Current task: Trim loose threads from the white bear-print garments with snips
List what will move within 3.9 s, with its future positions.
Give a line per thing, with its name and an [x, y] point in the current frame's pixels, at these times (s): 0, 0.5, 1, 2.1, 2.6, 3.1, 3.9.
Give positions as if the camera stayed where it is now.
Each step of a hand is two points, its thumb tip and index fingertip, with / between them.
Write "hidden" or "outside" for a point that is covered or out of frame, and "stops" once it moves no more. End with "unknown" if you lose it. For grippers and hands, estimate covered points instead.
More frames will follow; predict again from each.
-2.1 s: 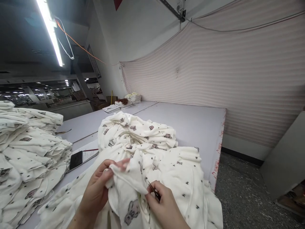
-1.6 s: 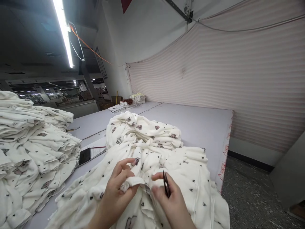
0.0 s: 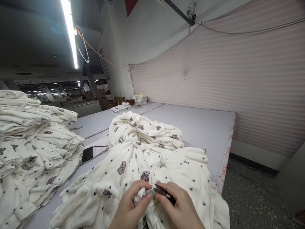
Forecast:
black thread snips: [164, 193] [169, 201] [163, 191] [169, 175] [155, 158] [151, 141] [145, 173]
white bear-print garment: [147, 207] [155, 210] [150, 206] [113, 195] [102, 193] [83, 189] [83, 189]
white bear-print garment: hidden hidden hidden [153, 185] [142, 187] [133, 177] [132, 186]
left hand: [150, 193]/[151, 189] [147, 199]/[157, 201] [152, 185]/[149, 187] [97, 161]/[97, 162] [92, 148]/[90, 150] unknown
right hand: [158, 193]/[154, 186] [166, 202]/[162, 200] [157, 189]/[153, 190] [163, 172]/[162, 176] [156, 160]/[156, 158] [146, 141]/[147, 145] [142, 176]/[140, 171]

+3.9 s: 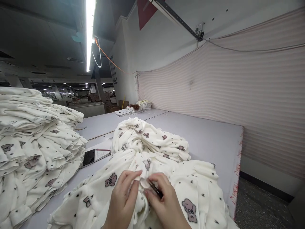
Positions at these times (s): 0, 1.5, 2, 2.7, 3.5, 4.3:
black thread snips: [154, 187] [165, 211] [169, 187] [171, 192] [219, 207] [211, 203]
white bear-print garment: [141, 200] [147, 214] [152, 207] [154, 208] [98, 223] [114, 207]
white bear-print garment: hidden hidden hidden hidden [180, 220] [184, 212]
left hand: [136, 181]/[139, 177] [139, 202]/[140, 212] [151, 189]/[153, 199] [157, 186]/[157, 190] [82, 169]/[80, 173] [179, 182]/[179, 184]
right hand: [150, 190]/[149, 184] [160, 210]/[154, 205] [167, 188]/[164, 184] [162, 191]/[161, 190] [208, 199]/[202, 195] [203, 201]/[195, 194]

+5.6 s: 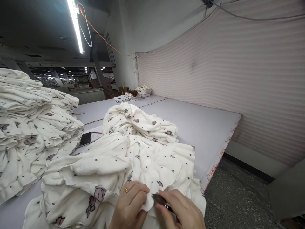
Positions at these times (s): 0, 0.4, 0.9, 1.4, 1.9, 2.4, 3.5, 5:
black thread snips: [163, 203] [165, 185] [167, 187] [172, 192] [189, 173] [178, 181] [180, 190] [180, 179]
white bear-print garment: [148, 200] [148, 200] [150, 197] [153, 195] [142, 164] hidden hidden hidden
white bear-print garment: hidden hidden hidden hidden [173, 186] [155, 177] [163, 188] [165, 185]
left hand: [139, 199]/[145, 208] [150, 184]/[150, 184] [156, 185]/[156, 189] [163, 187]/[164, 188] [171, 169]/[170, 167] [151, 150]/[148, 156] [154, 184]/[164, 181] [167, 172]/[166, 172]
right hand: [161, 202]/[158, 194] [160, 182]/[158, 184] [160, 183]/[159, 187] [162, 190]/[158, 184] [185, 170]/[181, 172] [171, 181]/[169, 179] [173, 192]/[170, 181] [171, 172]/[168, 177]

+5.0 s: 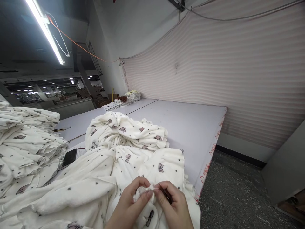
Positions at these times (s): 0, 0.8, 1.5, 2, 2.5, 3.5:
black thread snips: [166, 195] [167, 190] [181, 178] [184, 168] [187, 178] [172, 190]
white bear-print garment: [149, 207] [152, 198] [134, 171] hidden hidden hidden
white bear-print garment: hidden hidden [167, 181] [166, 166] [166, 174] [159, 194]
left hand: [151, 190]/[151, 188] [157, 186]/[160, 189] [168, 169]/[167, 160] [156, 170]/[153, 176] [157, 193]/[162, 187] [161, 188]/[161, 187]
right hand: [155, 189]/[154, 195] [158, 191]/[155, 190] [174, 174]/[171, 172] [181, 165]/[176, 163] [178, 172]/[176, 175] [163, 184]/[161, 188]

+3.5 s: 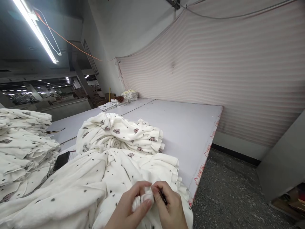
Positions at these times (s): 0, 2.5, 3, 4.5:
black thread snips: [163, 196] hidden [178, 189] [163, 189]
white bear-print garment: [145, 204] [85, 192] stops
white bear-print garment: hidden [153, 176] [152, 189] [147, 205]
left hand: [150, 194]/[151, 193] [161, 192]/[162, 181] [144, 197]/[153, 196] [152, 190]/[155, 190]

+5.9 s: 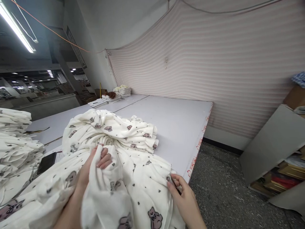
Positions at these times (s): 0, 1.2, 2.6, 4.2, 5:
black thread snips: [175, 185] [165, 179] [152, 188] [163, 188] [167, 199]
white bear-print garment: [150, 191] [144, 182] [137, 202] hidden [58, 203]
white bear-print garment: hidden hidden hidden [137, 200] [145, 194]
right hand: [168, 181]/[169, 179] [158, 178]/[158, 184] [144, 186]/[143, 193] [161, 189]/[154, 183] [162, 197]/[159, 200]

